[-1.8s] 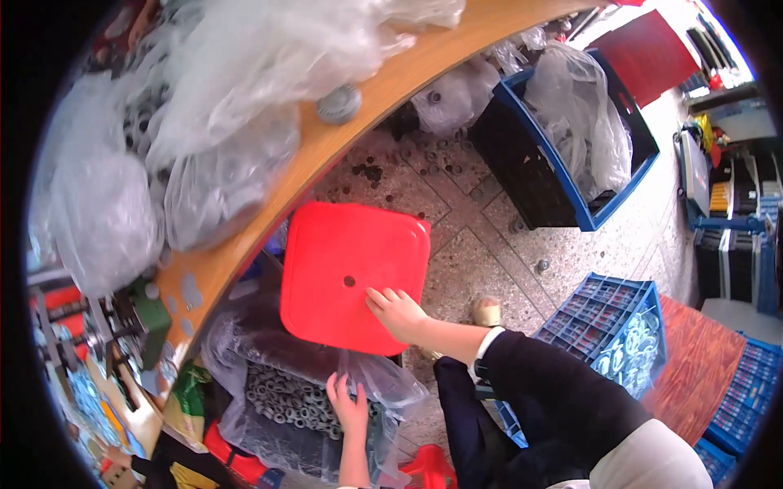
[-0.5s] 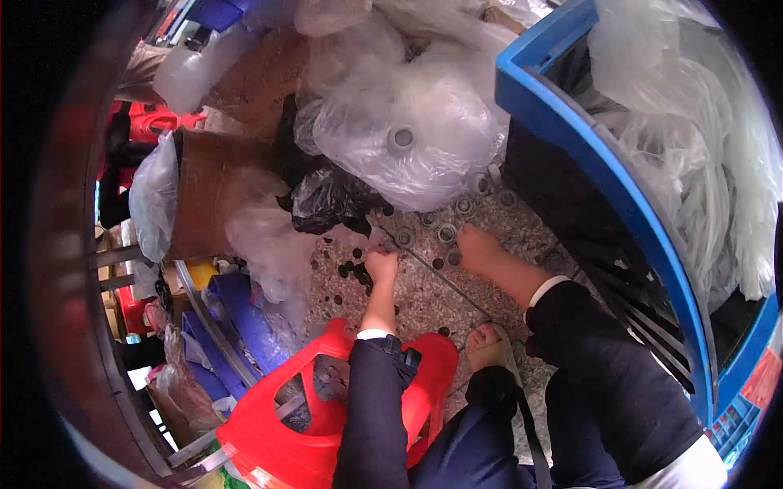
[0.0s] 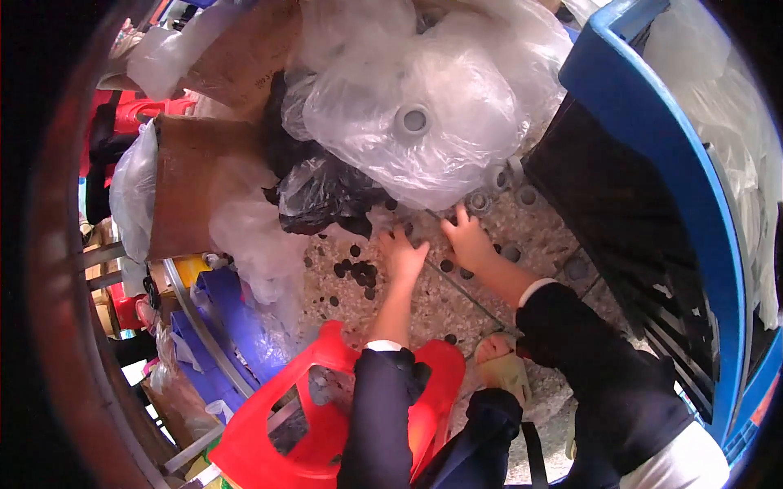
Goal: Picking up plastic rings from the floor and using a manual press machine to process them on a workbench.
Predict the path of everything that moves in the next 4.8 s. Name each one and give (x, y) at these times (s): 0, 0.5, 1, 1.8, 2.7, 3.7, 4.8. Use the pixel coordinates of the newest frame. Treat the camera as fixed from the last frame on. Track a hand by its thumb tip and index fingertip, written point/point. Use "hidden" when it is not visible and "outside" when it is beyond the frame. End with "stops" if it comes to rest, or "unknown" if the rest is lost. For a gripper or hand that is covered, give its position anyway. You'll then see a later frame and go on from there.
first handful of grey plastic rings: (450, 220) (477, 202) (489, 208) (511, 216) (511, 184) (519, 432) hidden
left hand: (421, 241)/(401, 221) (442, 213)/(429, 192) (459, 212)/(437, 193) (489, 224)/(470, 197) (502, 187)/(494, 179) (492, 422)/(494, 398) outside
right hand: (456, 250)/(444, 224) (481, 228)/(470, 201) (492, 234)/(478, 215) (509, 233)/(513, 202) (510, 191)/(512, 171) (520, 474)/(527, 412) outside

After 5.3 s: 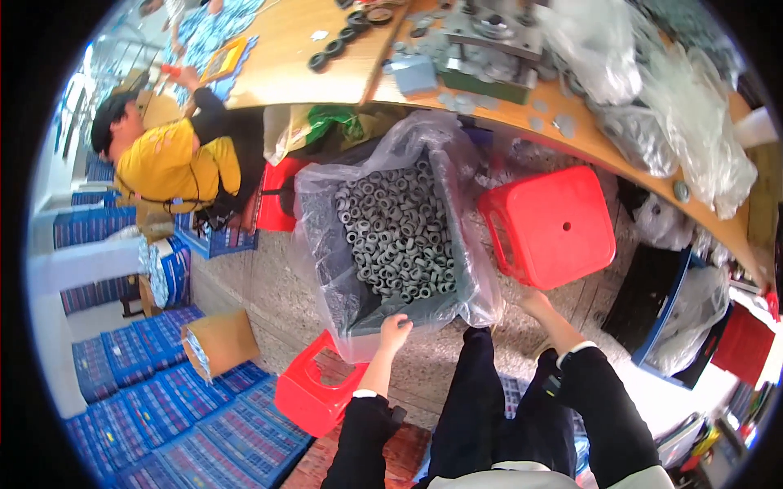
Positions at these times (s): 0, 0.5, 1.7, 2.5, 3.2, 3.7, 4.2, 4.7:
plastic-lined grey bin of rings: (394, 235) (374, 253) (377, 247) (394, 240) (394, 240) hidden hidden hidden
small bunch of grey plastic caps: hidden hidden hidden hidden hidden (584, 316) (559, 340) hidden
left hand: (401, 329)/(394, 323) (399, 341)/(382, 324) (402, 344)/(386, 324) (435, 340)/(427, 333) (553, 312)/(554, 305) (568, 282)/(571, 276) (575, 275)/(586, 269) (591, 253)/(599, 250)
right hand: (503, 301)/(509, 300) (425, 260)/(428, 259) (495, 255)/(507, 232) (608, 177)/(631, 160) (541, 383)/(537, 385) (574, 319)/(584, 314) (557, 338)/(563, 340) (544, 353)/(548, 357)

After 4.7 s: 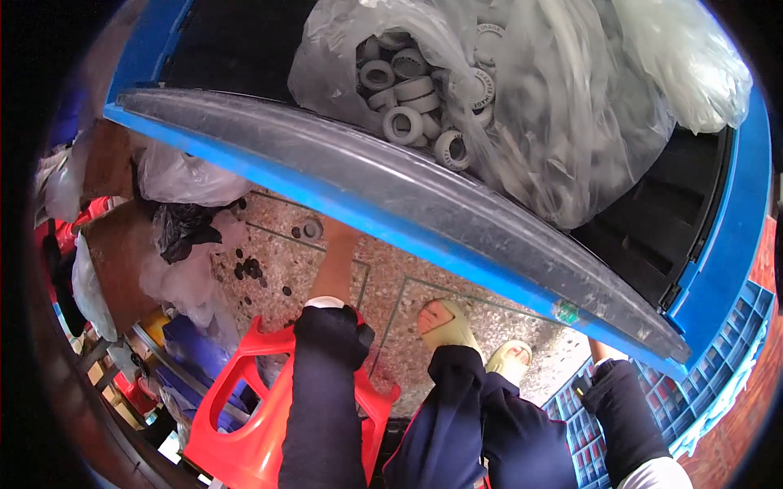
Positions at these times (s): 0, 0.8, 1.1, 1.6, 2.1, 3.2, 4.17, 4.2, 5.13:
red plastic stool: (259, 410) (259, 410) (259, 410) (259, 410) (259, 410) (259, 410) (259, 410) (259, 410) (313, 451)
small bunch of grey plastic rings: hidden hidden hidden (306, 240) (313, 239) (324, 292) hidden hidden hidden
small bunch of grey plastic caps: hidden hidden hidden hidden (544, 310) (613, 339) hidden hidden hidden
left hand: (354, 197)/(343, 178) (353, 259)/(349, 242) (372, 205)/(368, 189) (322, 244)/(306, 227) (325, 251)/(314, 232) (342, 289)/(325, 249) unknown
right hand: (562, 295)/(574, 279) (604, 350)/(617, 333) (603, 339)/(614, 319) (590, 348)/(597, 325) (543, 335)/(540, 309) (596, 354)/(606, 330) unknown

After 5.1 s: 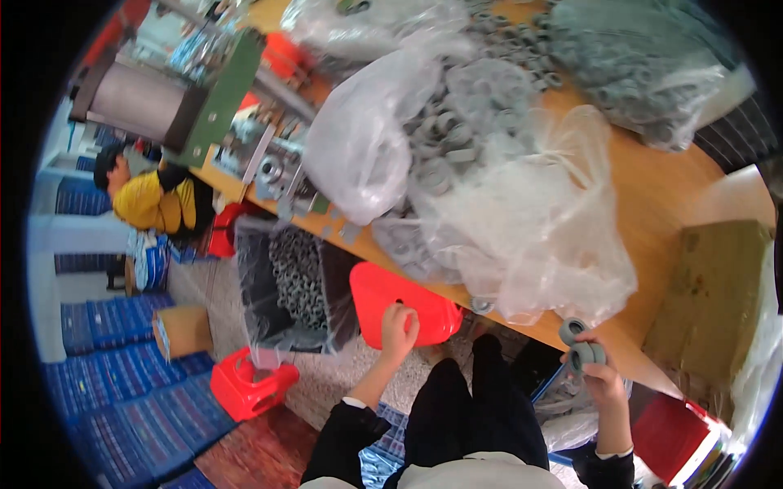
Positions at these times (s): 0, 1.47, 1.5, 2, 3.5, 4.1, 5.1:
red plastic stool: (404, 308) (401, 353) (402, 353) (383, 359) hidden hidden hidden
small bunch of grey plastic caps: (581, 346) (550, 342) (544, 333) hidden hidden hidden hidden
grey plastic ring cap: hidden hidden hidden hidden (304, 242) (282, 153) (262, 250)
grey plastic ring cap: hidden hidden hidden hidden hidden (396, 281) (277, 160)
left hand: (414, 319)/(411, 314) (407, 365)/(388, 359) (406, 367)/(390, 361) (355, 344)/(350, 334) (304, 266)/(284, 236) (292, 149)/(281, 145) (267, 246)/(260, 240)
right hand: (589, 369)/(580, 338) (558, 361)/(548, 330) (551, 358)/(542, 325) (457, 166)/(467, 141) (300, 258)/(302, 224) (386, 299)/(405, 265) (278, 172)/(281, 151)

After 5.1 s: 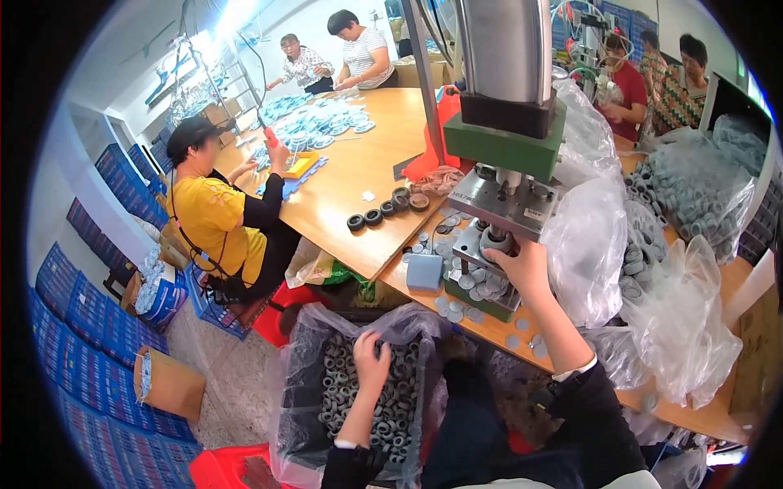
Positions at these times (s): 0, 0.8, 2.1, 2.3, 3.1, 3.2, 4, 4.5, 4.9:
left hand: (386, 346)/(379, 336) (448, 286)/(446, 275) (442, 366)/(438, 359) (487, 377)/(483, 368) (573, 403)/(566, 407) (568, 394)/(561, 398) (527, 344)/(531, 348) (458, 344)/(461, 343) (407, 332)/(413, 331)
right hand: (491, 254)/(504, 233) (503, 280)/(523, 254) (585, 370)/(590, 347) (617, 379)/(622, 360) (709, 441)/(714, 426) (720, 410)/(720, 396) (707, 326)/(705, 304) (624, 303)/(632, 289) (643, 290)/(656, 270)

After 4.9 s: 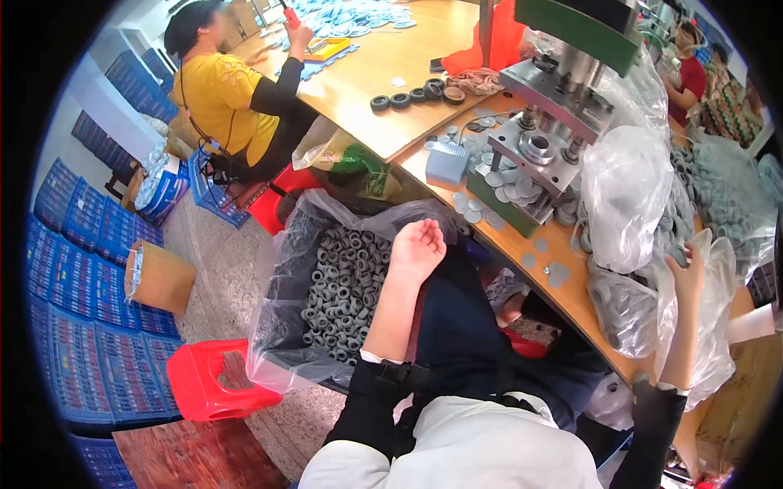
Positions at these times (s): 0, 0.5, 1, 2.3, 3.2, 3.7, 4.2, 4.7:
grey plastic ring cap: hidden (570, 274) hidden (569, 171) hidden hidden (390, 215) hidden
grey plastic ring cap: hidden hidden hidden hidden hidden (682, 228) (551, 163) (537, 156)
left hand: (419, 222)/(427, 223) (404, 173)/(411, 173) (413, 88)/(420, 88) (552, 160)/(541, 121) (457, 159)/(458, 145) (554, 142)/(538, 122) (406, 219)/(372, 198) (457, 160)/(456, 151)
right hand: (669, 260)/(686, 246) (575, 293)/(564, 264) (418, 322)/(419, 328) (558, 185)/(578, 164) (672, 244)/(677, 241) (678, 239)/(695, 218) (543, 186)/(564, 160) (534, 158)/(544, 149)

